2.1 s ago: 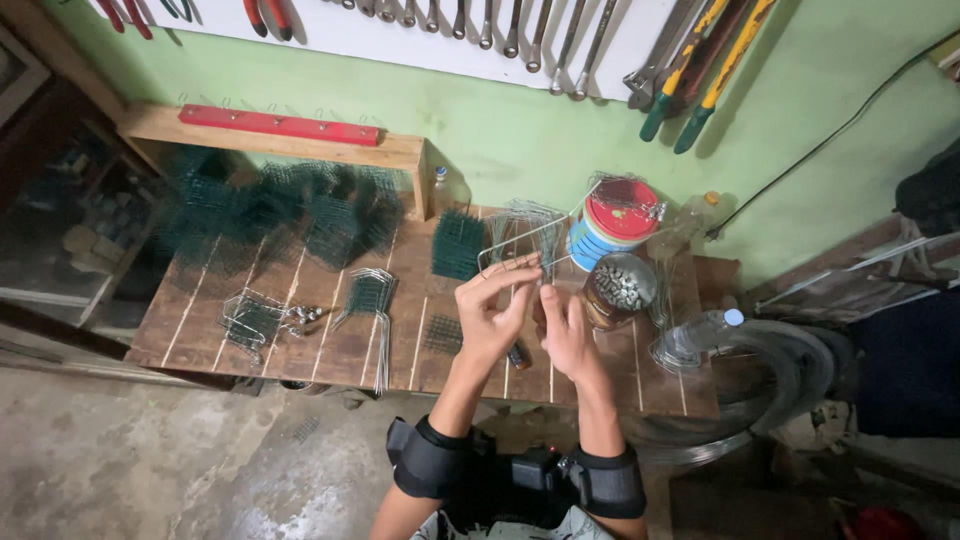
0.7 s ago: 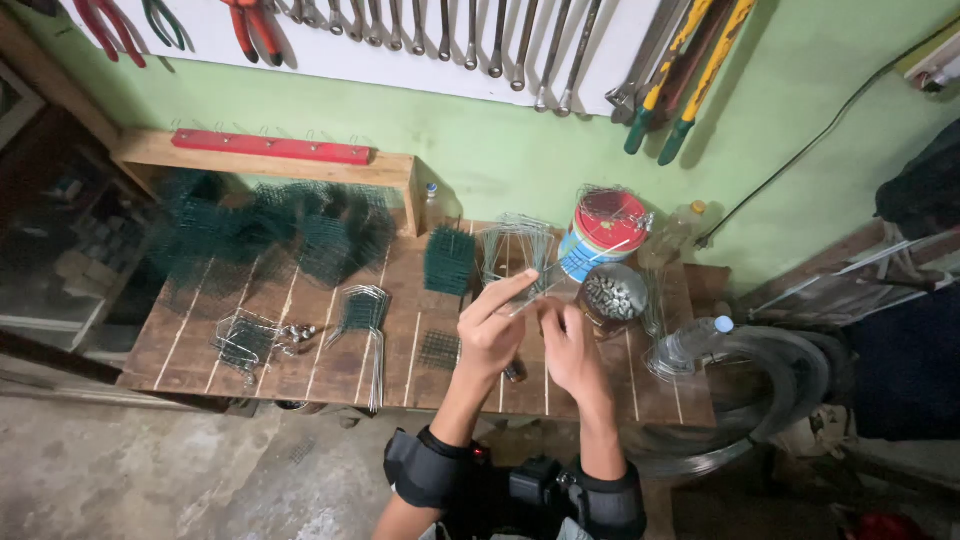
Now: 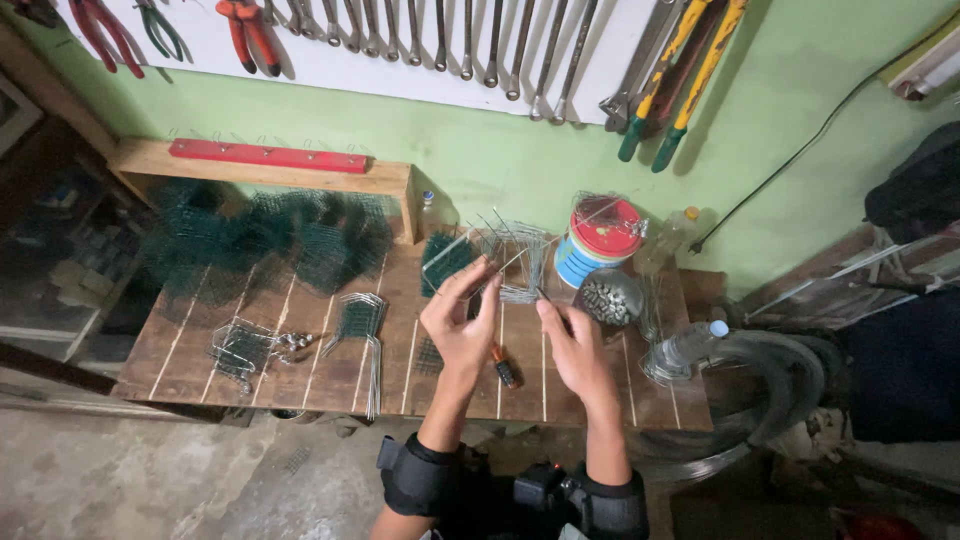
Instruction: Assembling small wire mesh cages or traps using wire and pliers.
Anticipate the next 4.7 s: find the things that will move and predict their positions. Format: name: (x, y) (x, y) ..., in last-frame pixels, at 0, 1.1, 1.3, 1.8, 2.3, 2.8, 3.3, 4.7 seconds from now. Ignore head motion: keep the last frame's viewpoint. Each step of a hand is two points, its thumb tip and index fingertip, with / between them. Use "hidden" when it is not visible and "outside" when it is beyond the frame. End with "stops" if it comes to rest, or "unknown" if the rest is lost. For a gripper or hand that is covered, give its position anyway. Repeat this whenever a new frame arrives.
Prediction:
bent wire frame with mesh panel: (487, 258) (511, 255) (512, 258) (531, 256) (520, 250) (504, 260) (471, 254) (392, 252)
small red-handled pliers: (558, 315) (562, 321) (574, 320) (577, 317) (565, 300) (529, 281) (490, 279) (441, 211)
left hand: (495, 280)/(485, 262) (510, 289)/(506, 259) (524, 299)/(511, 262) (534, 285)/(533, 258) (522, 277)/(523, 251) (493, 263)/(496, 239) (450, 252)/(457, 232) (361, 255)/(369, 230)
right hand: (544, 305)/(549, 329) (536, 316)/(548, 317) (553, 322)/(559, 321) (547, 314)/(561, 312) (537, 298)/(555, 290) (503, 278)/(520, 269) (468, 275)/(489, 288) (419, 213)/(425, 216)

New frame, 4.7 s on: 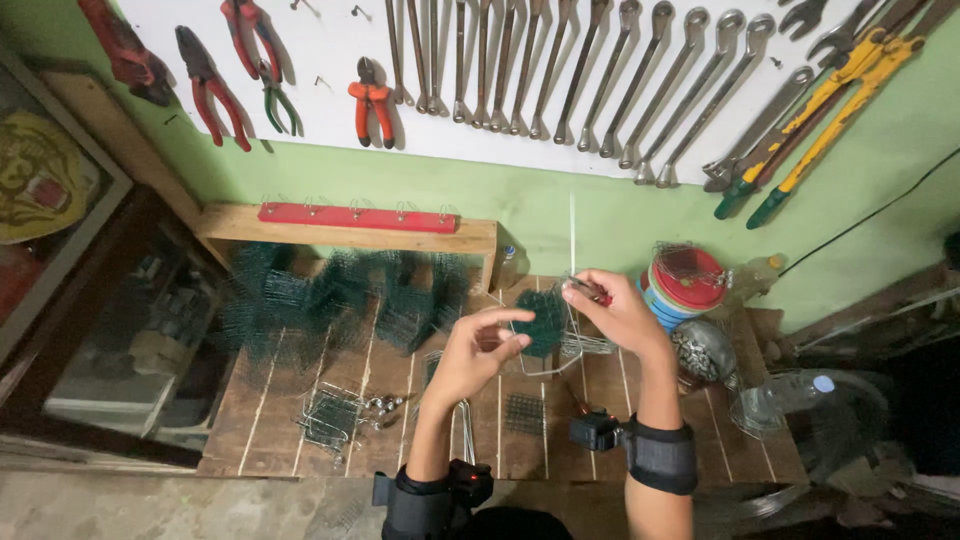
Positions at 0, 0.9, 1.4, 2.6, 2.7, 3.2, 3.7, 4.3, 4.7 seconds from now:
bent wire frame with mesh panel: (549, 336) (529, 269) (562, 289) (553, 296) (547, 300) (526, 264) (536, 262) (540, 271) (541, 303)
small red-handled pliers: (590, 291) (581, 310) (601, 322) (600, 321) (596, 324) (550, 314) (541, 317) (537, 323) (535, 338)
left hand: (525, 343)/(533, 317) (526, 303)/(517, 265) (546, 330)/(549, 288) (526, 322)/(530, 292) (531, 333)/(543, 302) (517, 301)/(514, 267) (526, 304)/(523, 270) (528, 309)/(531, 303) (520, 325)/(528, 323)
right hand: (568, 293)/(569, 295) (559, 308)/(558, 296) (581, 314)/(579, 325) (578, 319)/(578, 329) (574, 322)/(574, 333) (554, 321)/(545, 339) (540, 314)/(535, 319) (547, 311)/(536, 342) (542, 316)/(530, 340)

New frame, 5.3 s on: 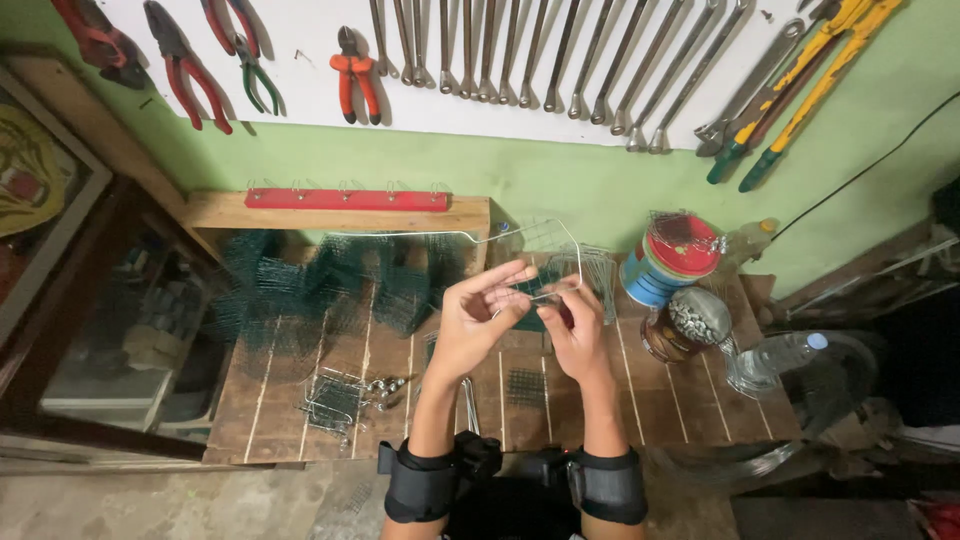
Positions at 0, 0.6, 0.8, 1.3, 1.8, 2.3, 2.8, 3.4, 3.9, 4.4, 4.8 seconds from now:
bent wire frame with mesh panel: (534, 255) (538, 261) (533, 253) (529, 254) (529, 249) (536, 276) (536, 292) (537, 287) (532, 267) (538, 262) (528, 250)
small red-handled pliers: (557, 306) (554, 313) (547, 310) (533, 305) (559, 311) (561, 323) (551, 328) (552, 328) (547, 320) (546, 314) (572, 321)
left hand: (522, 305)/(521, 264) (526, 309)/(527, 267) (523, 297)/(517, 261) (521, 292)/(521, 273) (517, 299)/(515, 263) (516, 313)/(526, 281) (506, 320)/(522, 298) (512, 318)/(523, 283) (515, 307)/(515, 278) (524, 303)/(526, 279) (511, 294)/(508, 260)
right hand: (538, 305)/(543, 292) (540, 311)/(548, 307) (537, 304)/(542, 307) (535, 300)/(529, 308) (538, 308)/(553, 298) (535, 325)/(543, 298) (528, 333)/(537, 311) (528, 330)/(546, 321) (526, 313)/(539, 314) (536, 311)/(548, 325) (542, 313)/(557, 311)

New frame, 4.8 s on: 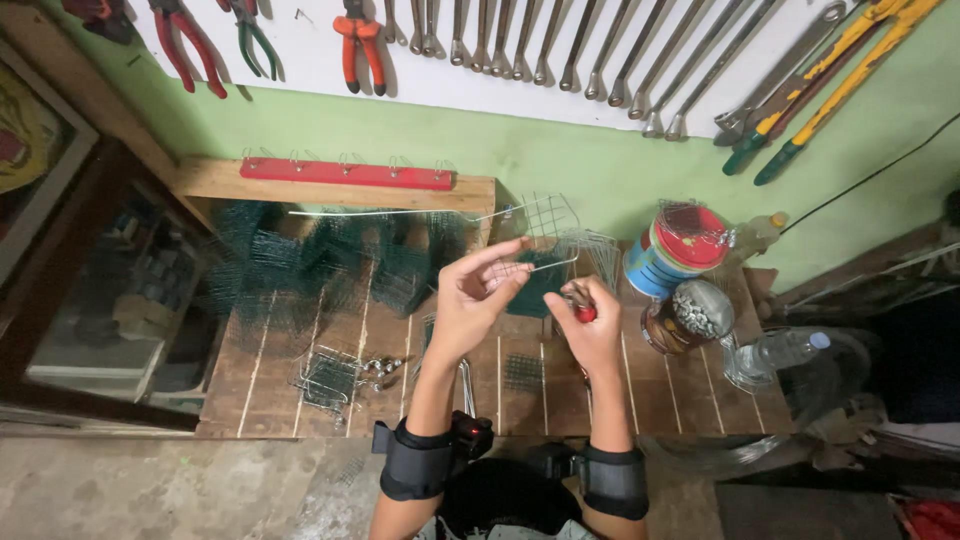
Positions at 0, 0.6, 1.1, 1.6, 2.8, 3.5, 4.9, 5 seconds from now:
bent wire frame with mesh panel: (540, 231) (552, 249) (565, 242) (572, 242) (572, 260) (567, 250) (576, 236) (577, 234)
small red-handled pliers: (581, 306) (589, 301) (605, 294) (614, 295) (621, 301) (608, 301) stops
left hand: (521, 276)/(518, 241) (543, 293)/(543, 254) (540, 295)/(540, 258) (544, 295)/(541, 253) (542, 288)/(536, 282) (528, 279)/(521, 271) (539, 287)/(537, 254) (540, 291)/(536, 254)
right hand: (549, 297)/(565, 295) (572, 283)/(561, 288) (587, 278)/(573, 284) (592, 279)/(581, 284) (596, 285)/(582, 282) (583, 283)/(569, 283) (590, 280)/(575, 281) (591, 278)/(574, 280)

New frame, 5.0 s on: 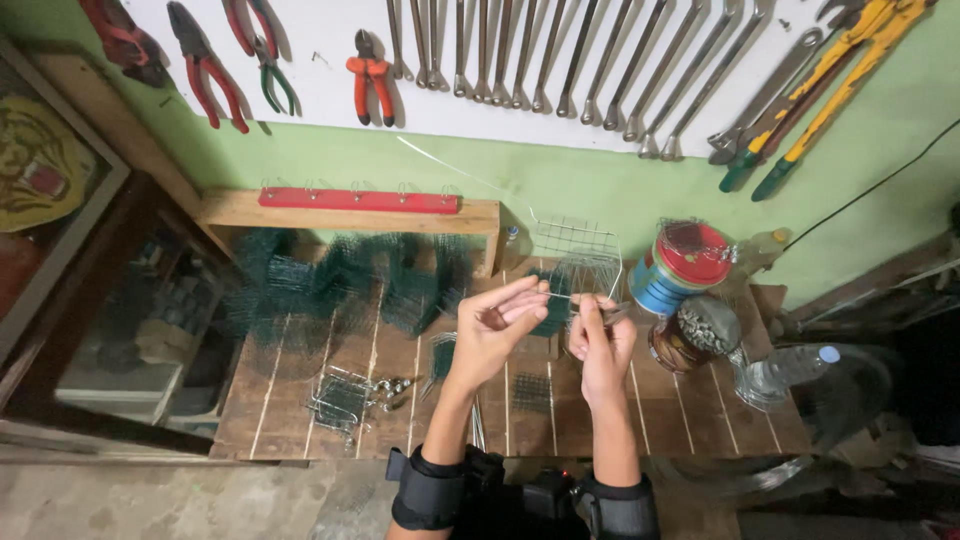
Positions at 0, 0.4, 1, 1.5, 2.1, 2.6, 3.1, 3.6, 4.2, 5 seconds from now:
bent wire frame with mesh panel: (574, 258) (574, 260) (568, 277) (561, 277) (592, 287) (635, 295) (707, 285) (691, 290) (687, 290) (681, 290)
small red-handled pliers: (609, 316) (607, 316) (596, 321) (592, 323) (637, 325) (664, 338) (718, 346) (731, 340) (732, 340) (717, 338)
left hand: (539, 313)/(535, 278) (539, 311)/(535, 276) (526, 307)/(508, 305) (528, 296)/(480, 269) (573, 307)/(538, 277) (606, 323)/(572, 307) (699, 354)/(667, 290) (684, 343)/(679, 306) (674, 336)/(663, 307) (674, 326)/(664, 306)
right hand: (589, 301)/(574, 302) (587, 300)/(571, 301) (572, 306)/(557, 309) (567, 312)/(551, 310) (611, 312)/(597, 315) (640, 332)/(631, 342) (715, 318)/(696, 324) (711, 330)/(688, 342) (703, 334)/(696, 329) (691, 330)/(682, 329)

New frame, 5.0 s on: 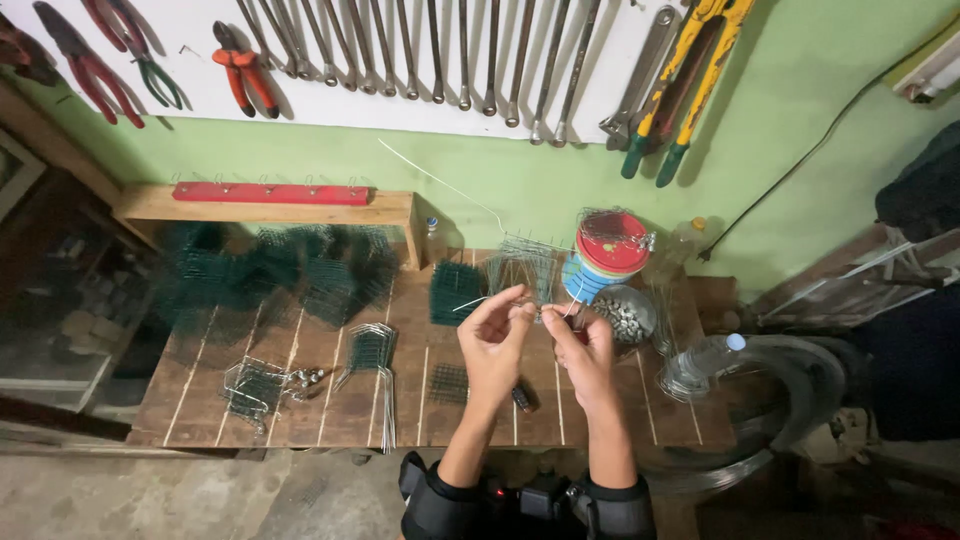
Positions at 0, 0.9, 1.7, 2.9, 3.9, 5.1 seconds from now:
bent wire frame with mesh panel: (540, 274) (542, 277) (542, 280) (555, 296) (551, 293) (538, 282)
small red-handled pliers: (578, 322) (587, 335) (585, 328) (603, 328) (594, 324) (578, 325)
left hand: (528, 310)/(522, 290) (536, 313)/(530, 283) (539, 315)/(537, 288) (556, 323)/(554, 296) (549, 325)/(548, 299) (532, 328)/(528, 301)
right hand: (551, 315)/(546, 315) (553, 328)/(554, 317) (555, 316)/(552, 309) (574, 319)/(575, 322) (570, 322)/(569, 320) (552, 327)/(551, 325)

